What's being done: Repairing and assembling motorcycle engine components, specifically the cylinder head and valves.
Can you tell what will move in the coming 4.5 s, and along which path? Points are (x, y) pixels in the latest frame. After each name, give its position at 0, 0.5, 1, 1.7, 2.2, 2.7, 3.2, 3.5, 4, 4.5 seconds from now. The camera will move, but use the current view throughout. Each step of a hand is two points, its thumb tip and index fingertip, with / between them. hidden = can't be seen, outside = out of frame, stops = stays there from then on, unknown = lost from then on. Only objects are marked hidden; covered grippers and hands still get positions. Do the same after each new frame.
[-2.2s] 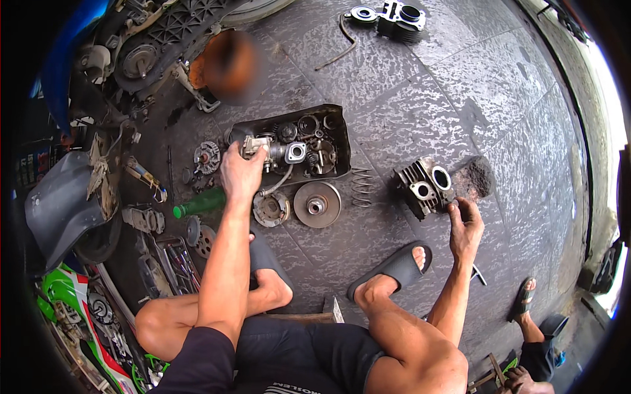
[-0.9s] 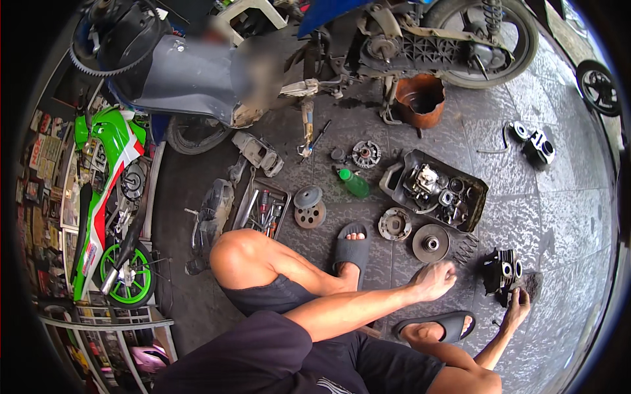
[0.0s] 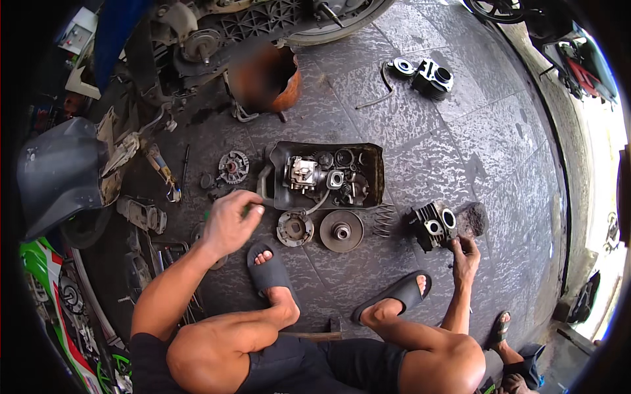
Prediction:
silver carburetor with intake pipe and hose: (309, 174) (309, 174) (309, 174) (309, 174) (312, 175) (267, 140) (258, 144) (258, 138) (259, 138) (288, 165)
left hand: (258, 208)/(258, 201) (354, 184)/(367, 174) (338, 192)/(343, 185) (354, 190)/(352, 181) (297, 193)/(303, 162) (266, 152)/(248, 133) (259, 154)/(242, 141) (256, 151)/(243, 137) (257, 151)/(244, 138) (281, 185)/(268, 158)
right hand: (453, 241)/(457, 237) (460, 244)/(460, 243) (471, 253)/(472, 251) (462, 252)/(461, 250) (465, 255)/(464, 253) (470, 237)/(469, 235) (339, 191)/(341, 183) (323, 174)/(342, 159) (327, 204)/(330, 184) (383, 202)/(381, 187)

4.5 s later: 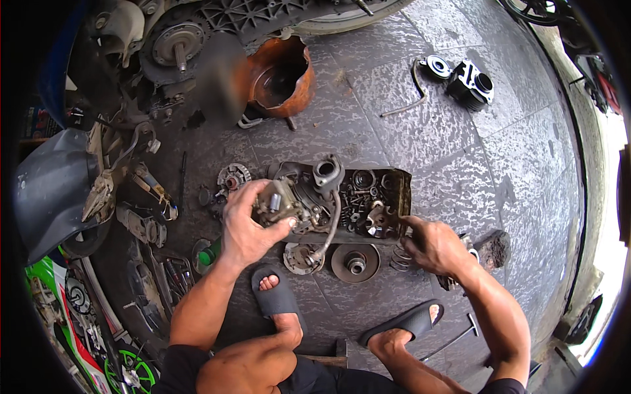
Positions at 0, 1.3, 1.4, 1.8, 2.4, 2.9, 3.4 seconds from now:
silver carburetor with intake pipe and hose: (295, 201) (324, 203) (323, 198) (329, 197) stops
small dark bolt: (468, 297) (468, 297) (468, 297) (468, 297) (472, 298) (497, 268) (492, 258)
left hand: (287, 221)/(271, 187) (322, 211)/(309, 185) (320, 208)/(305, 183) (297, 254)/(293, 227) (439, 280)/(443, 264) (448, 282)/(456, 249) (452, 283)/(456, 250)
right hand: (407, 240)/(406, 220) (456, 299)/(461, 276) (470, 311)/(475, 294) (442, 331)/(445, 328) (470, 293)/(466, 292) (486, 276)/(486, 266) (482, 272)/(481, 264)

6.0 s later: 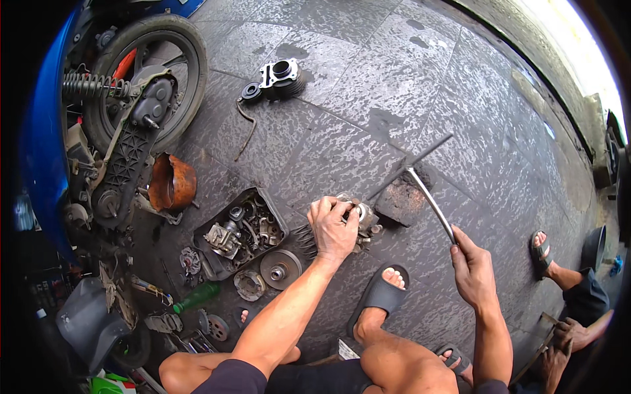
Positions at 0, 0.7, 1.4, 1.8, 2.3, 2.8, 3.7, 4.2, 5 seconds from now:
T-handle socket wrench: (428, 196) (414, 192) (415, 188) (419, 176) (413, 182) (410, 188) (410, 186) (423, 172) (423, 188)
right hand: (457, 249)/(455, 233) (447, 238)/(446, 215) (447, 233)/(445, 210) (449, 228)/(447, 207) (449, 228)/(446, 207) (451, 226)/(448, 207) (450, 224)/(446, 205) (447, 231)/(444, 211) (451, 236)/(450, 214)

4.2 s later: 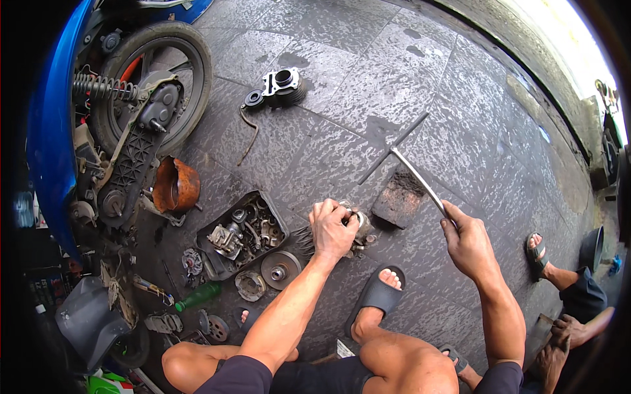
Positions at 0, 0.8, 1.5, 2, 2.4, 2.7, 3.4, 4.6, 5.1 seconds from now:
T-handle socket wrench: (418, 176) (417, 192) (423, 199) (434, 200) (434, 207) (413, 224) (426, 232) (416, 231) (412, 233)
left hand: (353, 217)/(347, 218) (355, 220)/(348, 219) (358, 222)/(353, 219) (359, 223)/(354, 222) (359, 224)/(353, 222) (357, 228)/(352, 225) (362, 237)/(353, 224) (356, 230)/(354, 225) (355, 230)/(353, 225)
right hand: (440, 231)/(437, 212) (443, 236)/(442, 215) (441, 251)/(441, 233) (441, 254)/(442, 236) (437, 261)/(438, 243) (435, 263)/(438, 244) (431, 279)/(435, 262) (430, 276)/(430, 260) (424, 278)/(425, 261)

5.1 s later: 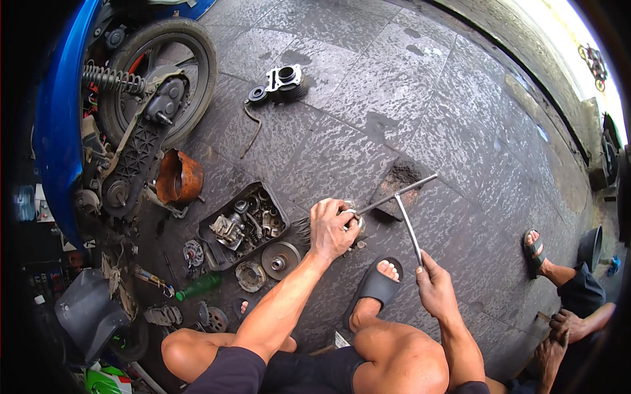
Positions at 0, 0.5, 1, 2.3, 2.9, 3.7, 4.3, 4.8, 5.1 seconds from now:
finned cylinder head: (348, 225) (348, 225) (347, 225) (347, 226) (347, 225) (337, 230) (358, 228) (365, 228) (369, 229)
T-handle socket wrench: (409, 225) (412, 226) (427, 216) (407, 230) (406, 232) (446, 254) stops
large steel coil spring: (301, 230) (301, 230) (301, 230) (301, 230) (301, 230) (301, 230) (301, 230) (305, 232) (289, 213)
left hand: (354, 221)/(352, 216) (353, 220)/(352, 215) (352, 221)/(352, 216) (351, 223)/(350, 216) (350, 222)/(349, 218) (302, 232)/(305, 228) (333, 240)/(338, 239) (339, 239)/(341, 238) (331, 232)/(330, 234)
right hand: (421, 268)/(422, 252) (422, 270)/(423, 253) (423, 269)/(425, 253) (417, 270)/(419, 251) (415, 273)/(418, 255) (437, 273)/(450, 261) (378, 219)/(376, 212) (387, 217)/(383, 214) (390, 217)/(389, 213)

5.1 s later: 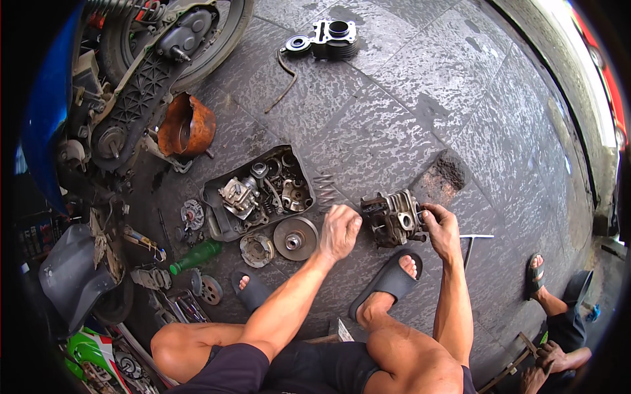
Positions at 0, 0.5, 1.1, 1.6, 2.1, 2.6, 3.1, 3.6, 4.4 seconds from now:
finned cylinder head: (394, 218) (373, 214) (367, 211) (374, 211) stops
T-handle socket wrench: (469, 252) (469, 252) (469, 252) (469, 252) (460, 261) (440, 242) (441, 243) (445, 242) (435, 244)
large steel coil spring: (326, 192) (303, 178) (277, 161) (282, 167) stops
left hand: (362, 218)/(357, 218) (329, 170)/(321, 159) (272, 174)/(262, 171) (389, 214)/(389, 200) (384, 212)/(385, 203) (385, 214)/(387, 206) stops
right hand: (424, 212)/(422, 207) (399, 214)/(401, 206) (395, 212)/(396, 202) (423, 229)/(424, 214) (446, 290)/(447, 290) (436, 287)/(426, 290) (433, 287)/(424, 285) (433, 287)/(425, 286) (427, 288)/(420, 288)

